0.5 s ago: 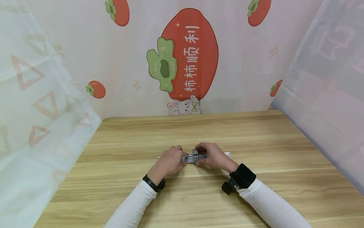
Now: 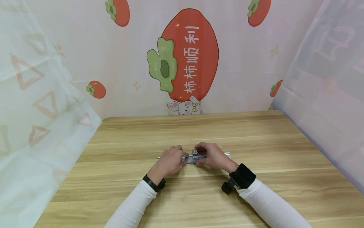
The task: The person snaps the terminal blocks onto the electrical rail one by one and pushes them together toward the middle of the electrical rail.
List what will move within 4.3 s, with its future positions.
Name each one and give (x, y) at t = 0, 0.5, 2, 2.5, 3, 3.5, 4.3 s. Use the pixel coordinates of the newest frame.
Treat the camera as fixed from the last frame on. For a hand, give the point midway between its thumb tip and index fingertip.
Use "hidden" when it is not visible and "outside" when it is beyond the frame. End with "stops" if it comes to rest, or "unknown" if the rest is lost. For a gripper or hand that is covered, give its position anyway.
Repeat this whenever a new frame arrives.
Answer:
left hand: (184, 160) (184, 161) (189, 158) (191, 157) (189, 157) (161, 163) (159, 160)
right hand: (193, 157) (193, 157) (195, 158) (194, 158) (194, 157) (217, 156) (224, 156)

